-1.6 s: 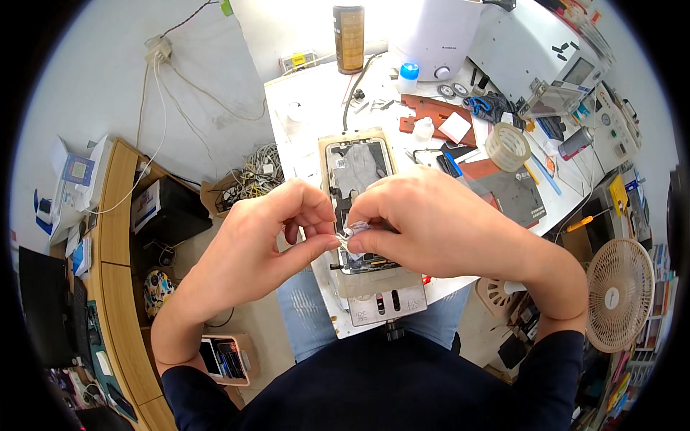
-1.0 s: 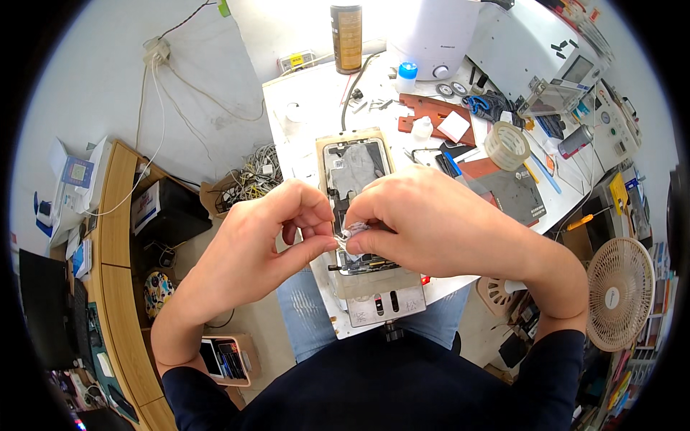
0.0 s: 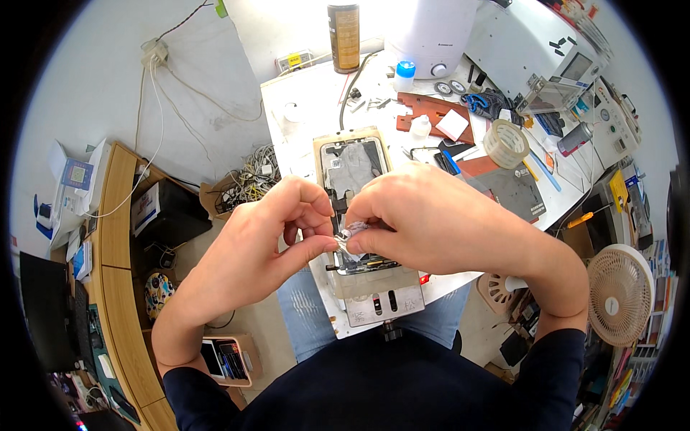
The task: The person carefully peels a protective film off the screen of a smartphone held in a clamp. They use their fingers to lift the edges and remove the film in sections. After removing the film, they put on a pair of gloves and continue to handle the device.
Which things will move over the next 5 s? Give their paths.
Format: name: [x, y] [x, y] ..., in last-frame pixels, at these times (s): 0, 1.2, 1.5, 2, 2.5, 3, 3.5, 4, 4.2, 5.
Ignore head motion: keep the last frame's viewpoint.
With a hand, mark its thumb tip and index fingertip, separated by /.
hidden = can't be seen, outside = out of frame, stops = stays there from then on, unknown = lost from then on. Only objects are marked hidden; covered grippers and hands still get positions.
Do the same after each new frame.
crumpled white wipe: [350, 236] [347, 234] [347, 234] [350, 234] [351, 234] [350, 234] [343, 231] [344, 228] [344, 228] [337, 226]
right hand: [360, 245]/[367, 229] [353, 244]/[367, 229] [354, 247]/[367, 229] [356, 246]/[376, 232] [356, 247]/[377, 230] [358, 248]/[376, 231] [352, 241]/[362, 225] [351, 237]/[361, 229] [346, 236]/[355, 223] [342, 235]/[352, 220]

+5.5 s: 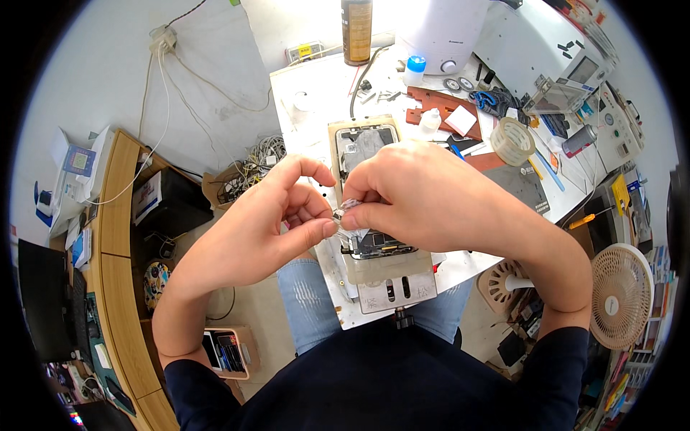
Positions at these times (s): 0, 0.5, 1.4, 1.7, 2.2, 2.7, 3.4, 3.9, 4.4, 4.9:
crumpled white wipe: [347, 212] [346, 211] [346, 210] [345, 210] [342, 210] [342, 210] [348, 216] [357, 223] [362, 220] [367, 220]
right hand: [354, 222]/[364, 209] [357, 220]/[373, 213] [353, 221]/[368, 209] [353, 223]/[368, 212] [352, 220]/[364, 208] [354, 221]/[367, 212] [356, 221]/[367, 209] [368, 219]/[375, 209] [369, 219]/[379, 212] [375, 219]/[382, 207]

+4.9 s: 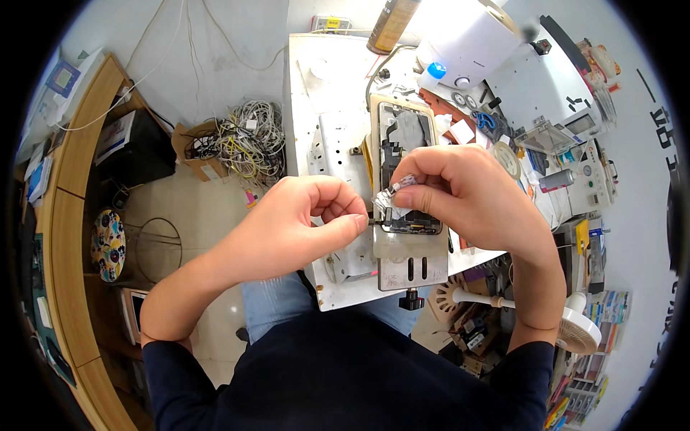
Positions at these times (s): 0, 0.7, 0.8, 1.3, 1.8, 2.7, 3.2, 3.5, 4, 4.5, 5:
crumpled white wipe: [389, 197] [382, 199] [380, 199] [377, 199] [375, 202] [381, 203] [382, 201] [386, 202] [394, 207] [404, 216] [399, 214]
left hand: [362, 224]/[358, 222] [360, 223]/[354, 223] [358, 223]/[353, 223] [356, 222]/[349, 224] [357, 222]/[348, 225] [357, 221]/[350, 225] [357, 222]/[349, 224] [357, 222]/[349, 224] [354, 230]/[356, 211] [369, 260]/[376, 232] [353, 234]/[369, 228]
right hand: [400, 197]/[405, 188] [397, 197]/[399, 190] [395, 197]/[397, 188] [392, 196]/[389, 187] [390, 198]/[389, 185] [394, 201]/[386, 189] [392, 201]/[390, 186] [397, 201]/[392, 187] [405, 209]/[401, 195] [411, 221]/[414, 206] [413, 217]/[411, 201]

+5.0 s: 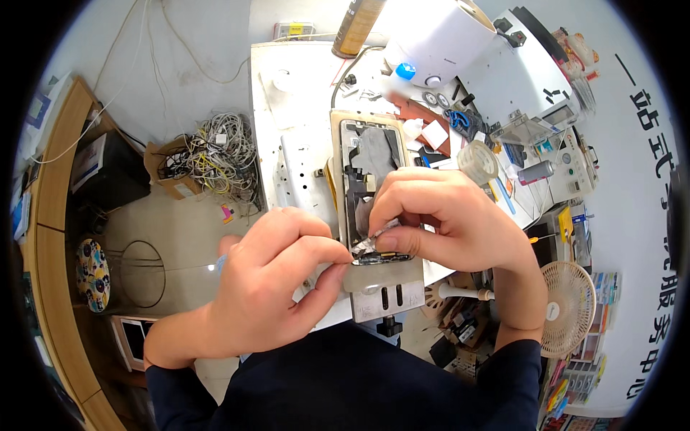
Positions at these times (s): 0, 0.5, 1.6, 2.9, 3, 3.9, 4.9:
crumpled white wipe: [370, 242] [360, 230] [382, 196] hidden hidden hidden hidden
small translucent dropper bottle: [412, 129] [412, 129] [412, 129] [414, 130] [419, 128] [443, 226] [438, 235]
left hand: [324, 264]/[339, 260] [324, 257]/[335, 253] [313, 231]/[310, 209] [224, 228]/[228, 199] [238, 240]/[242, 208] [332, 262]/[372, 212] [331, 255]/[367, 210]
right hand: [384, 245]/[382, 227] [374, 236]/[375, 219] [397, 189]/[389, 170] [397, 141]/[411, 117] [401, 140]/[414, 117] [439, 233]/[427, 207] [436, 239]/[416, 220]

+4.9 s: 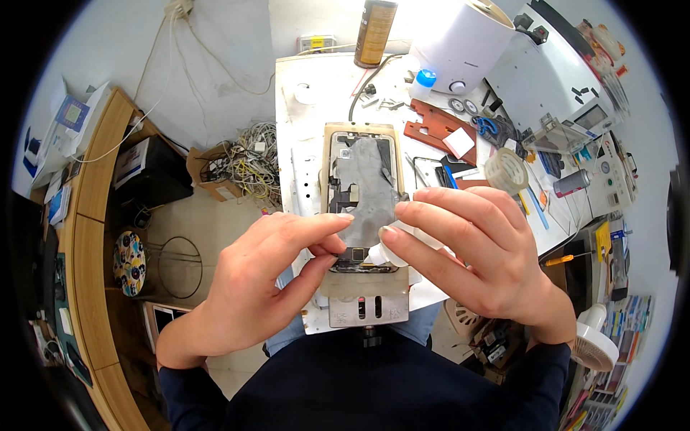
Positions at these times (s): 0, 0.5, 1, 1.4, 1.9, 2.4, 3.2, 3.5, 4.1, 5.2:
small translucent dropper bottle: [397, 247] [403, 245] [418, 243] [424, 244] [436, 250] [437, 252] [396, 251] [389, 250] [386, 252] [388, 257]
right hand: [425, 252]/[395, 231] [427, 250]/[401, 228] [439, 250]/[415, 228] [446, 251]/[420, 230] [453, 256]/[431, 236] [455, 262]/[430, 240] [427, 257]/[395, 236] stops

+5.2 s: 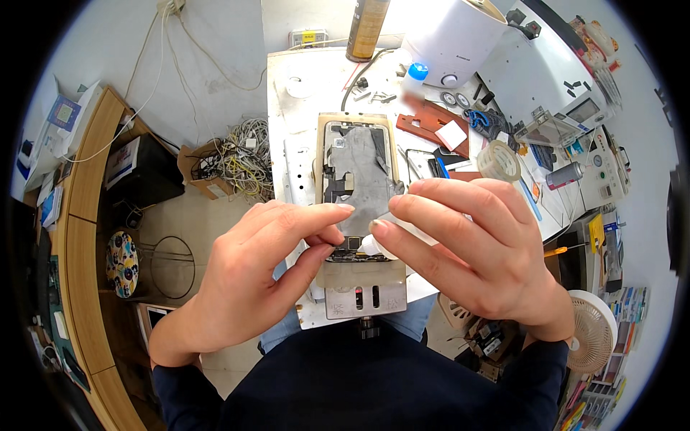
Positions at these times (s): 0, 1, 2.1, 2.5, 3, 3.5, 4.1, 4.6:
small translucent dropper bottle: [388, 239] [478, 132] [440, 111] stops
clear plastic film: hidden [476, 197] [482, 203] [474, 198] [539, 172] [553, 167] [396, 182] [361, 209]
left hand: [316, 248]/[346, 208] [315, 251]/[339, 202] [305, 256]/[339, 209] [309, 254]/[342, 209] [310, 252]/[340, 208] [399, 184]/[402, 169] [315, 258]/[330, 223] [318, 252]/[331, 205]
right hand: [425, 245]/[387, 224] [470, 135]/[477, 120] [451, 219]/[465, 203] [445, 197]/[453, 192] [506, 168]/[504, 168] [482, 154]/[469, 140] [373, 215]/[369, 204] [360, 224]/[363, 208]

